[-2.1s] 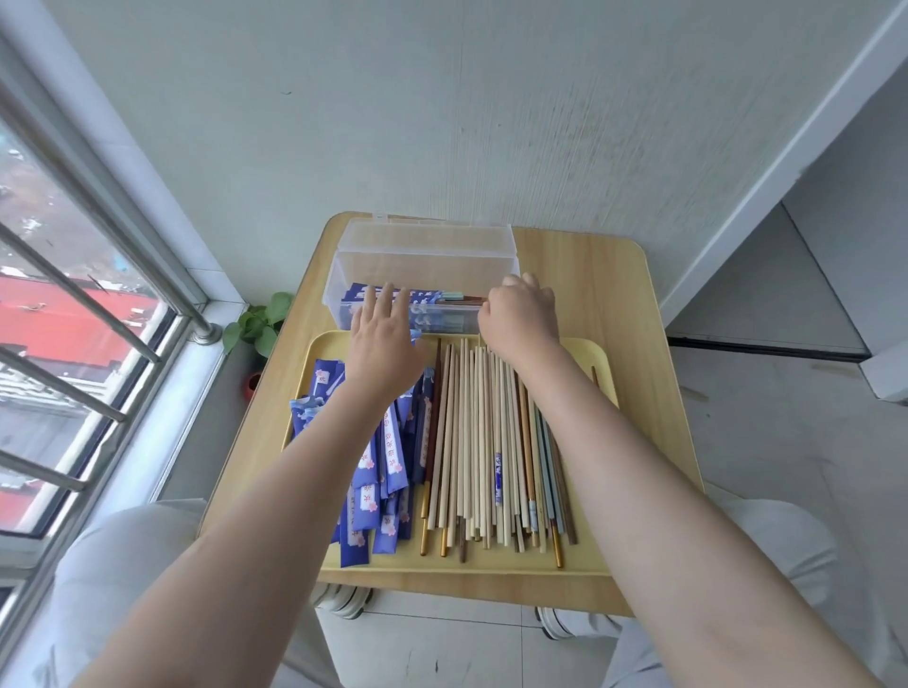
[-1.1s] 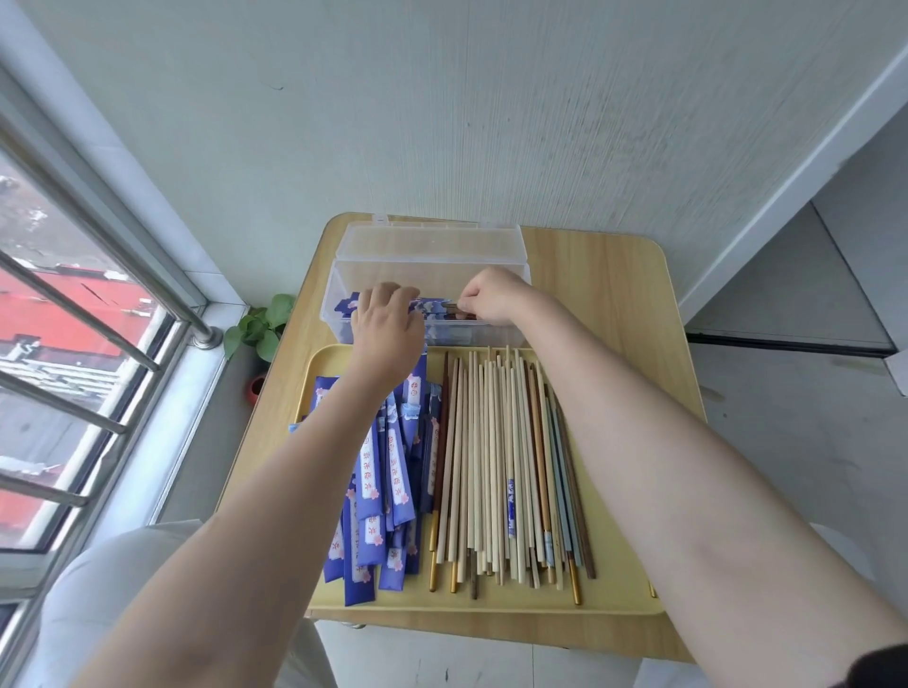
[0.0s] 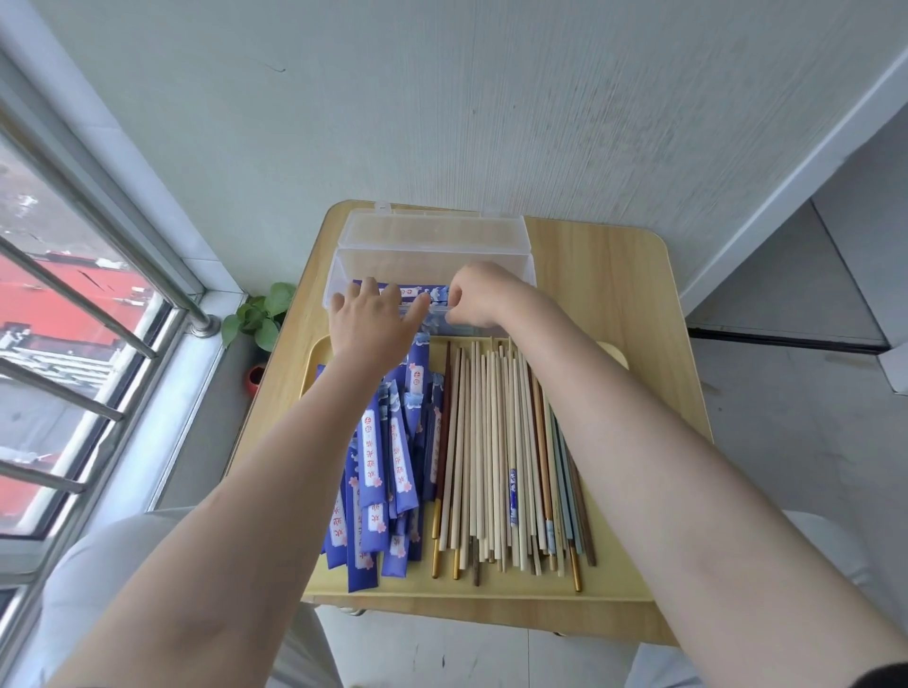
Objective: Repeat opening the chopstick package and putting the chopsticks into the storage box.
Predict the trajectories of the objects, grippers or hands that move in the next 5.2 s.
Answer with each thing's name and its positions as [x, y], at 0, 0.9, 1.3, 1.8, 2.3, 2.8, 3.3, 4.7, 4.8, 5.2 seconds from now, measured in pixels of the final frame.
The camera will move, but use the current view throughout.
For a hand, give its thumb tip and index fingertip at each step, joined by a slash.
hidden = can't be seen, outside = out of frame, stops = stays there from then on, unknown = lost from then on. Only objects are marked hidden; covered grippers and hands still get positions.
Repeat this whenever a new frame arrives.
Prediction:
blue paper chopstick sleeve: [402, 454] [405, 454] [407, 454] [470, 425] [504, 402] [486, 402] [486, 432] [501, 442] [505, 446] [468, 516]
left hand: [421, 291]/[392, 303] [398, 413]/[387, 418] [406, 415]/[393, 420] [466, 382]/[472, 402] [458, 380]/[472, 381] [507, 418]/[499, 418] [509, 440]/[490, 437] [516, 464]/[517, 457] [513, 464]/[523, 468] [517, 476]/[546, 499]
right hand: [454, 315]/[459, 314] [424, 430]/[436, 431] [418, 430]/[435, 433] [474, 413]/[476, 419] [545, 409]/[532, 406] [591, 431]/[582, 429] [532, 459]/[547, 439] [672, 384]/[634, 399] [672, 389]/[636, 411] [652, 389]/[626, 417]

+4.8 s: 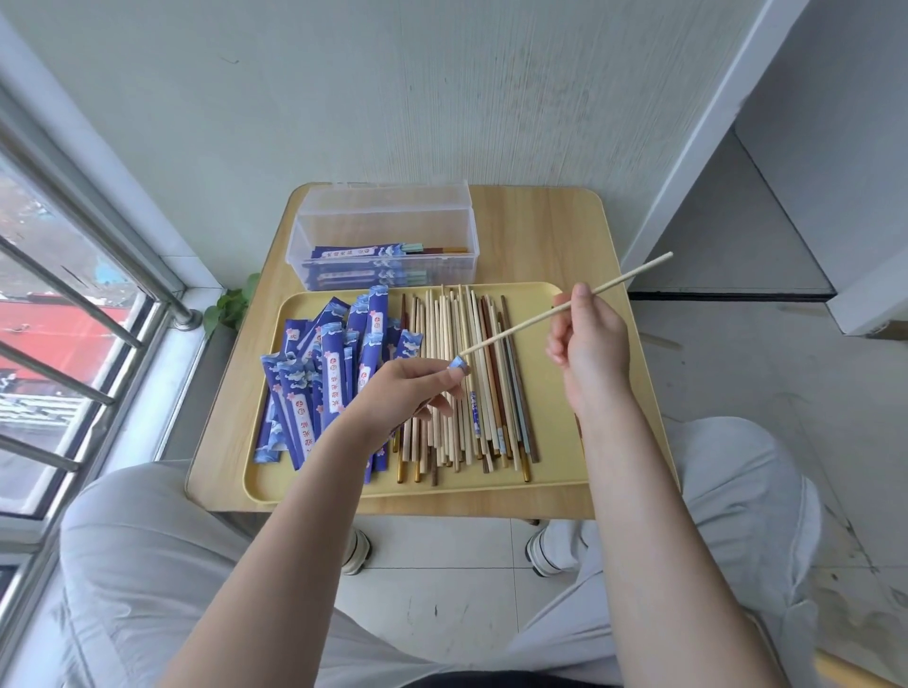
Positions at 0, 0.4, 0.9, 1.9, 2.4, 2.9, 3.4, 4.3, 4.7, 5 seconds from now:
blue paper chopstick sleeve: [455, 367] [425, 426] [424, 433] [410, 434] [418, 437] [417, 437] [417, 435] [409, 423] stops
pale bamboo chopstick: [566, 304] [560, 305] [547, 309] [430, 348] hidden hidden hidden [453, 333] [471, 348] [479, 358]
pale bamboo chopstick: hidden hidden hidden hidden hidden hidden hidden [564, 277] [555, 309] [556, 315]
left hand: [456, 371]/[467, 377] [457, 375]/[486, 397] [459, 377]/[489, 404] [430, 366]/[446, 382] [432, 369]/[448, 382] [431, 369]/[446, 384] [433, 369]/[448, 383] [426, 366]/[458, 386] [425, 368]/[456, 402] [434, 375]/[459, 413]
right hand: [580, 289]/[552, 309] [565, 292]/[544, 315] [548, 299]/[529, 323] [494, 369]/[492, 368] [504, 384]/[498, 369] [482, 378]/[478, 376] [466, 385]/[477, 388] [566, 245]/[523, 273] [576, 255]/[547, 311] [580, 261]/[555, 313]

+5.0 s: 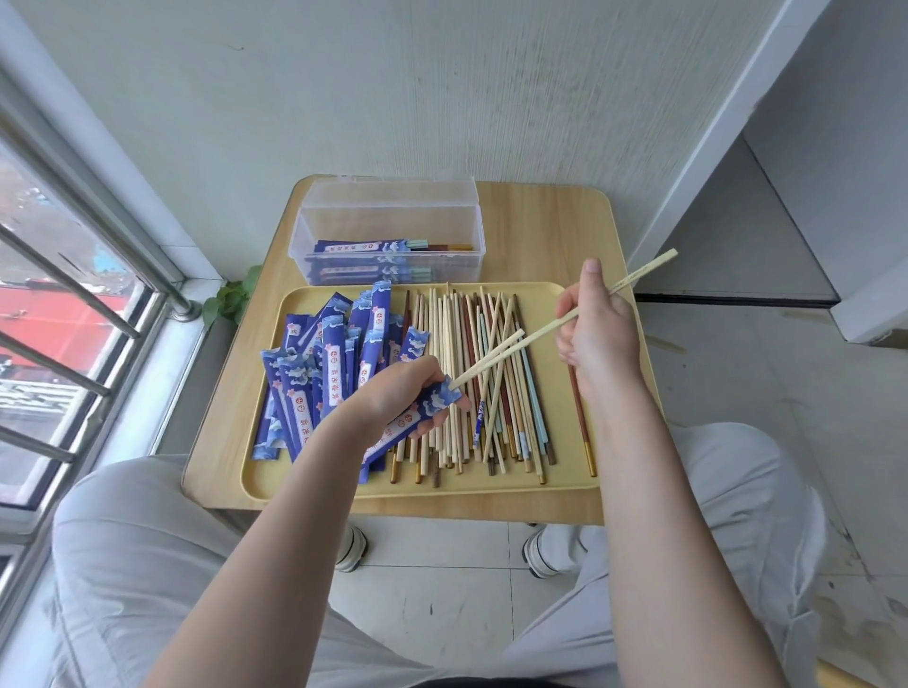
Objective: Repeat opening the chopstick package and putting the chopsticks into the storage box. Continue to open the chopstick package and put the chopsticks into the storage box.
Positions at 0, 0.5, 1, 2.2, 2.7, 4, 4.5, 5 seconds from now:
blue paper chopstick sleeve: [407, 420] [421, 423] [420, 422] [374, 226] [357, 237] [361, 245] stops
pale bamboo chopstick: [484, 359] [501, 358] [501, 342] [429, 223] [415, 245] stops
pale bamboo chopstick: [565, 318] [536, 333] [505, 356] [429, 225] [415, 249] stops
blue paper chopstick sleeve: [413, 346] [413, 346] [413, 346] [413, 346] [413, 346] [433, 380] [451, 338] [480, 350]
left hand: [437, 375]/[462, 414] [456, 370]/[483, 414] [451, 372]/[475, 412] [355, 264]/[342, 231] [375, 263]/[358, 242] [442, 328]/[445, 342] [414, 329]/[415, 327] [468, 364]/[465, 349]
right hand: [591, 263]/[564, 316] [552, 281]/[515, 327] [572, 295]/[558, 282] [488, 216]/[491, 211] [458, 215]/[460, 233] [424, 342]/[428, 350] [468, 359]/[475, 341] [489, 353]/[494, 322]

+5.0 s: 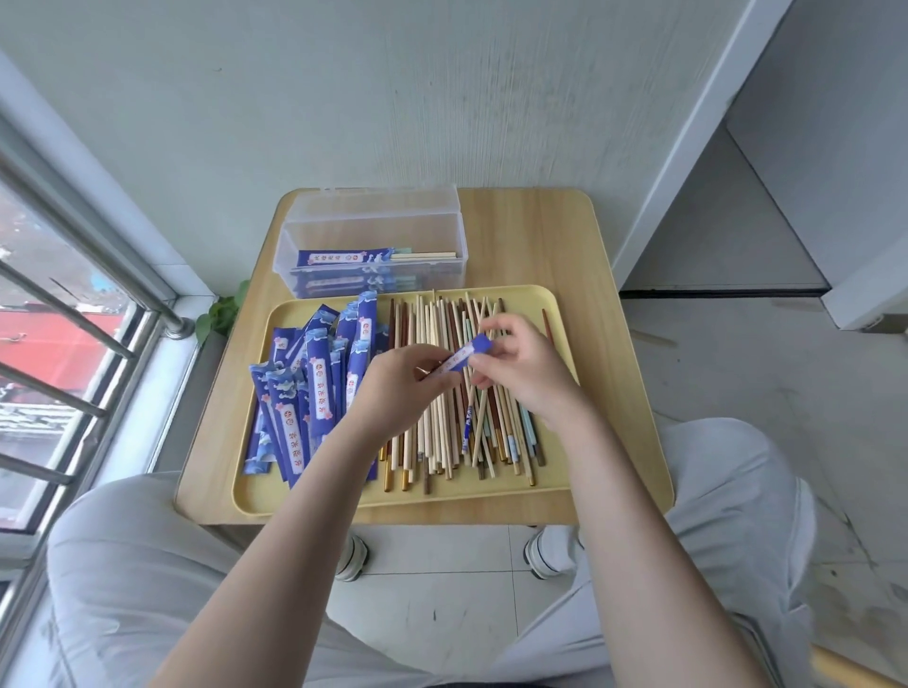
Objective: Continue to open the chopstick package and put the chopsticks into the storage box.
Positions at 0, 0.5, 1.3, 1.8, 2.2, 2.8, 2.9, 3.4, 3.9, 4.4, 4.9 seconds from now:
blue paper chopstick sleeve: [460, 357] [413, 347] [456, 373] [449, 376] [446, 378] [450, 383] [451, 383] [450, 380] [425, 374] [458, 399] [427, 451]
mint green chopstick: hidden hidden [512, 368] [512, 368] [512, 368] [514, 360] [514, 359] [516, 352] [486, 362] [481, 383] [454, 372]
mint green chopstick: hidden hidden hidden hidden hidden hidden hidden hidden [526, 431] [526, 431] [521, 367]
reddish gold-tipped chopstick: hidden hidden hidden hidden hidden [528, 378] [526, 382] [543, 441] stops
dark brown chopstick: hidden hidden [524, 392] [516, 366] [515, 358] [553, 338] stops
left hand: [453, 370]/[450, 356] [405, 325]/[414, 346] [469, 371]/[454, 401] [463, 373]/[445, 371] [454, 383]/[442, 380] [457, 387]/[449, 392] [459, 386]/[450, 391] [456, 386]/[444, 402] [433, 374]/[436, 356] [468, 402]/[466, 388] [463, 393]/[449, 386]
right hand: [473, 359]/[476, 328] [443, 363]/[439, 371] [523, 376]/[531, 383] [516, 385]/[524, 394] [511, 394]/[521, 399] [531, 392]/[536, 397] [524, 391]/[533, 402] [517, 368]/[534, 382] [514, 346]/[506, 353] [498, 359]/[482, 325] [534, 397]/[537, 401]

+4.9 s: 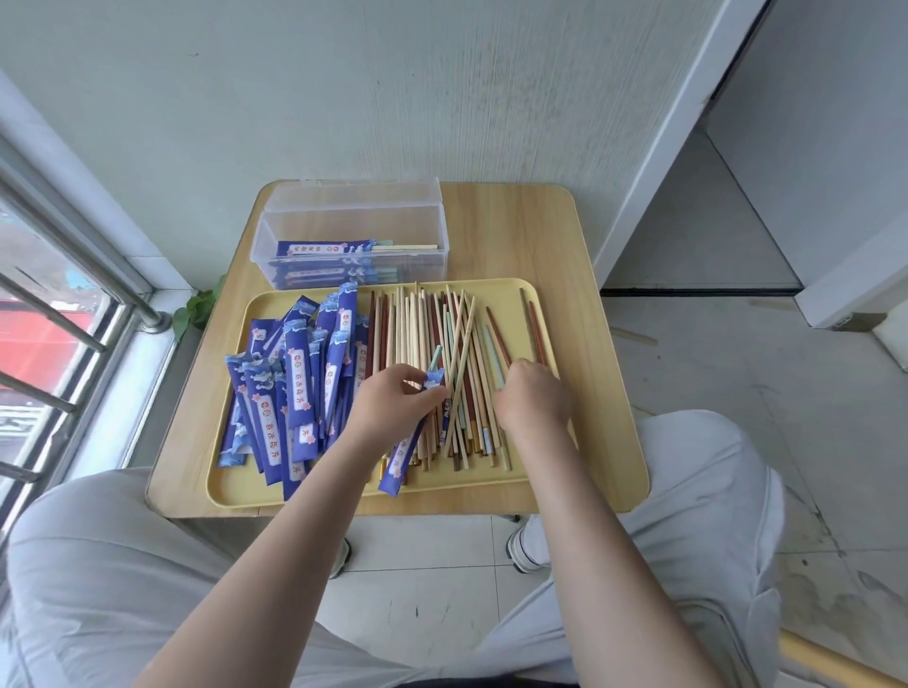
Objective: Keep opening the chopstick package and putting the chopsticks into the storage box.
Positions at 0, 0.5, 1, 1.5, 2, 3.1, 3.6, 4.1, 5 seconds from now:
blue paper chopstick sleeve: [406, 440] [412, 363] [412, 369] [404, 303] [351, 199] [320, 266] stops
mint green chopstick: [434, 362] [422, 337] [440, 344] [424, 284] [396, 206] [376, 262] stops
mint green chopstick: [499, 355] [485, 292] [483, 316] [419, 281] [389, 198] [375, 265] stops
blue paper chopstick sleeve: hidden hidden hidden hidden hidden hidden hidden [332, 440] [362, 403]
left hand: [443, 383]/[429, 376] [417, 367]/[411, 354] [424, 378]/[427, 353] [417, 309]/[419, 295] [355, 222]/[339, 179] [363, 375]/[363, 375] [388, 363]/[387, 374] [336, 358]/[328, 367] [371, 331]/[391, 360]
right hand: [514, 388]/[517, 391] [501, 304]/[497, 293] [508, 298]/[496, 307] [446, 273]/[430, 264] [420, 214]/[415, 209] [408, 373]/[426, 359] [449, 362]/[458, 364] [446, 357]/[452, 370] [441, 332]/[429, 301]

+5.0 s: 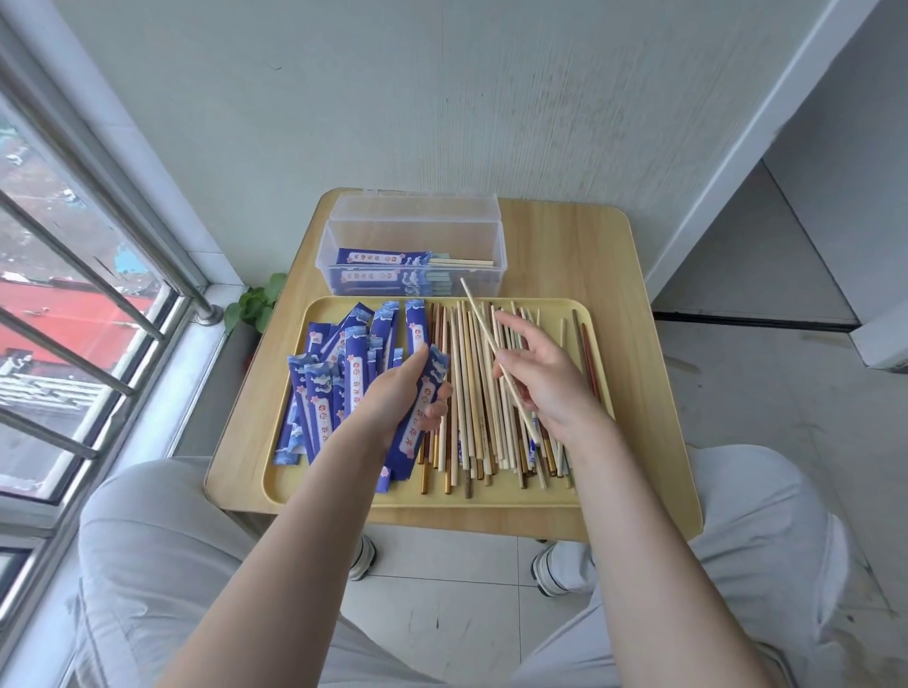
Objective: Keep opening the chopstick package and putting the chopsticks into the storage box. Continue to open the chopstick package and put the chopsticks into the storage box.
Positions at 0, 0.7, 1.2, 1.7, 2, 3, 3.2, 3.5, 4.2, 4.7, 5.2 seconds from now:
blue paper chopstick sleeve: [417, 414] [423, 425] [431, 435] [428, 451] [432, 450] [427, 451] [425, 446] [426, 450] [427, 450] [425, 444] [441, 432]
pale bamboo chopstick: [499, 357] [500, 341] [594, 278] [564, 310] [552, 315] [455, 359] [441, 355] [443, 357] [445, 357] [437, 351] [383, 350]
pale bamboo chopstick: hidden hidden hidden hidden hidden hidden hidden hidden [476, 366] [481, 288] [463, 351]
left hand: [430, 344]/[447, 374] [437, 358]/[467, 383] [453, 374]/[478, 402] [463, 396]/[489, 429] [465, 395]/[490, 428] [443, 380]/[473, 402] [432, 376]/[464, 396] [433, 382]/[464, 399] [434, 384]/[464, 400] [432, 371]/[462, 391] [431, 352]/[436, 355]
right hand: [499, 350]/[490, 319] [505, 341]/[492, 326] [589, 272]/[561, 294] [564, 296]/[539, 320] [549, 307]/[525, 324] [504, 369]/[504, 351] [500, 397]/[508, 398] [490, 404]/[490, 407] [484, 394]/[497, 400] [521, 339]/[519, 328] [509, 361]/[505, 346]

